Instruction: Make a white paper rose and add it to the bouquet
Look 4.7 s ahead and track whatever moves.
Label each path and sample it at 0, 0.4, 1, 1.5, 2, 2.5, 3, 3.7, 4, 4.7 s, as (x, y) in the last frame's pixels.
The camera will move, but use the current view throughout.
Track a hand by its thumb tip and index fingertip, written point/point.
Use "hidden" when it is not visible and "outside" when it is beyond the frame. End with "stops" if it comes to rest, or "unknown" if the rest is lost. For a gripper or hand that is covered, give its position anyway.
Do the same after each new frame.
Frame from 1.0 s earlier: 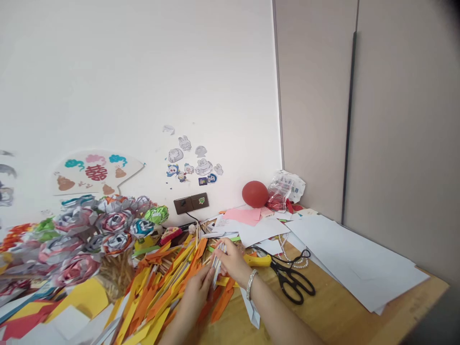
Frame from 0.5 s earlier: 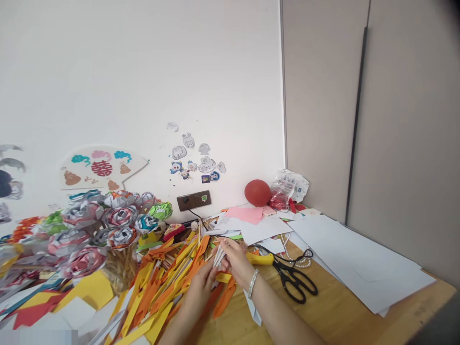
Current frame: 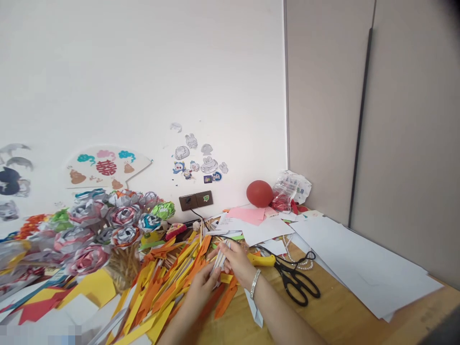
bundle of folded white paper petals: (218, 262) (222, 264) (222, 264) (218, 257) (219, 258) (218, 257) (212, 256) (212, 257) (210, 256) (202, 252)
right hand: (221, 242)/(219, 250) (222, 242)/(221, 250) (225, 238)/(225, 248) (224, 240)/(221, 240) (222, 240)/(221, 243) (223, 242)/(223, 234) (217, 248)/(220, 241) (220, 246)/(220, 248) (219, 246)/(220, 249) (231, 233)/(233, 240)

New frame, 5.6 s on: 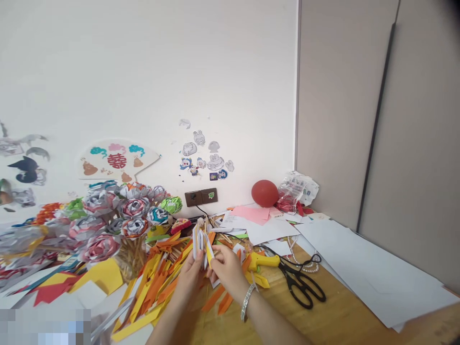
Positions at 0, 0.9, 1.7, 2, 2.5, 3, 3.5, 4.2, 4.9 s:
bundle of folded white paper petals: (202, 245) (210, 252) (212, 250) (213, 251) (216, 254) (215, 252) (216, 254) (217, 251) (221, 255)
left hand: (205, 250)/(209, 249) (211, 255)/(218, 258) (213, 255)/(218, 262) (216, 256)/(220, 261) (220, 256)/(220, 254) (222, 255)/(219, 256) (216, 255)/(218, 260) (222, 257)/(219, 266) (221, 258)/(223, 250)
right hand: (211, 261)/(209, 251) (217, 246)/(217, 254) (226, 241)/(228, 237) (231, 239)/(230, 238) (222, 251)/(218, 235) (222, 251)/(217, 234) (222, 250)/(218, 234) (219, 251)/(220, 228) (228, 245)/(224, 229)

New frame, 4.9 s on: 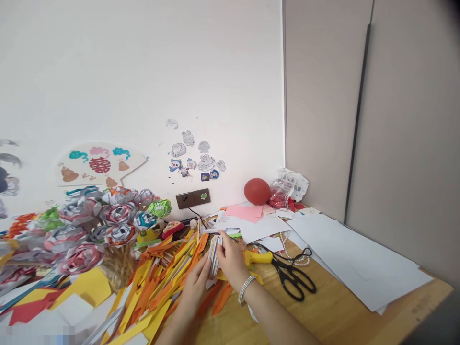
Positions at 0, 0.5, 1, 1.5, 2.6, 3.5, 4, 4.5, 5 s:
bundle of folded white paper petals: (213, 256) (213, 260) (213, 261) (213, 262) (217, 264) (218, 254) (220, 257) (217, 258) (216, 265)
left hand: (213, 259)/(216, 251) (214, 260)/(215, 256) (217, 261)/(217, 256) (214, 261)/(215, 258) (220, 263)/(220, 260) (220, 261)/(217, 274) (221, 264)/(225, 269) (217, 259)/(215, 267) (220, 265)/(220, 275)
right hand: (220, 245)/(216, 229) (216, 250)/(213, 234) (216, 247)/(213, 233) (214, 248)/(210, 245) (214, 250)/(219, 258) (216, 242)/(222, 248) (217, 244)/(222, 250) (213, 244)/(219, 249) (213, 252)/(218, 253)

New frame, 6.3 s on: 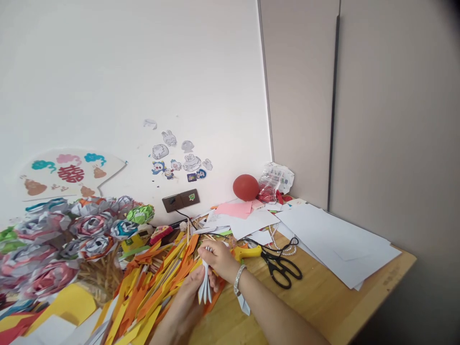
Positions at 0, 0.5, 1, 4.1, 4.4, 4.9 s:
bundle of folded white paper petals: (206, 278) (175, 266) (160, 265) (182, 259) (188, 260) (194, 261)
yellow hot glue gun: (247, 252) (238, 253) (236, 252) (204, 281) stops
thin wire: hidden hidden hidden hidden (230, 241) (215, 258)
left hand: (207, 268)/(211, 279) (179, 262)/(177, 265) (163, 264)/(164, 263) (184, 255)/(190, 262) (192, 256)/(198, 264) (196, 255)/(204, 270)
right hand: (197, 251)/(200, 259) (240, 254)/(238, 245) (245, 255)/(240, 246) unknown

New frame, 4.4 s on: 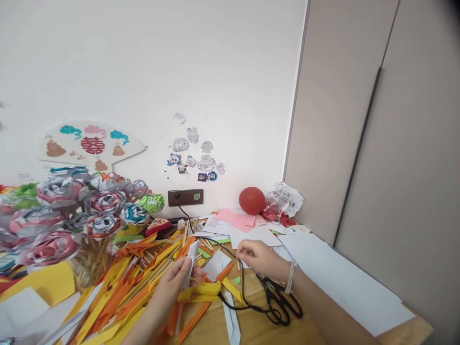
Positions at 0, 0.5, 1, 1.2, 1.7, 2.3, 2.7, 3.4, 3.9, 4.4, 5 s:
bundle of folded white paper petals: (190, 263) (197, 265) (197, 265) (200, 265) (192, 266) (202, 267) (209, 270) (211, 269) (203, 263) stops
thin wire: (234, 253) (214, 267) (212, 270) (212, 270) (220, 258) hidden hidden hidden (215, 275) stops
left hand: (196, 258)/(198, 269) (201, 258)/(204, 277) (203, 261)/(206, 277) (205, 262)/(205, 281) (201, 258)/(199, 277) (204, 262)/(203, 284) (209, 266)/(213, 286) (213, 268)/(210, 283) (205, 261)/(206, 278) (205, 261)/(207, 278) (202, 261)/(203, 280)
right hand: (241, 256)/(239, 260) (223, 270)/(224, 277) (223, 272)/(222, 278) (223, 274)/(223, 280) (247, 251)/(245, 258) (210, 252)/(212, 249) (212, 251)/(213, 256) (213, 252)/(213, 255) (225, 262)/(221, 268) (221, 273)/(219, 286) (219, 275)/(217, 287)

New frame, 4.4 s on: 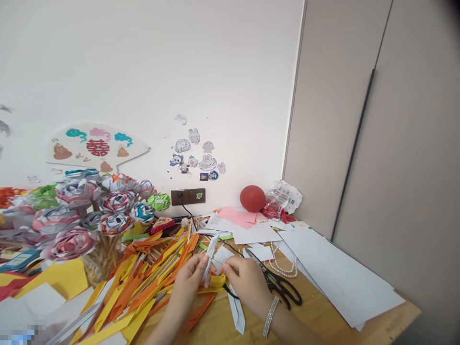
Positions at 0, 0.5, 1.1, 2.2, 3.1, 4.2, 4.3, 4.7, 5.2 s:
bundle of folded white paper petals: (210, 259) (208, 257) (230, 277) (214, 263) (222, 275) (224, 256) (223, 257) (221, 263) (224, 257)
left hand: (211, 255)/(213, 271) (209, 254)/(210, 272) (231, 274)/(224, 294) (215, 258)/(213, 274) (224, 268)/(221, 284) (222, 262)/(221, 277) (222, 263)/(222, 275) (217, 266)/(219, 281) (229, 271)/(228, 277)
right hand: (226, 267)/(224, 278) (224, 267)/(222, 279) (230, 265)/(234, 258) (214, 267)/(220, 276) (220, 287)/(219, 272) (219, 260)/(219, 259) (219, 260)/(219, 259) (226, 264)/(219, 267) (224, 260)/(228, 264)

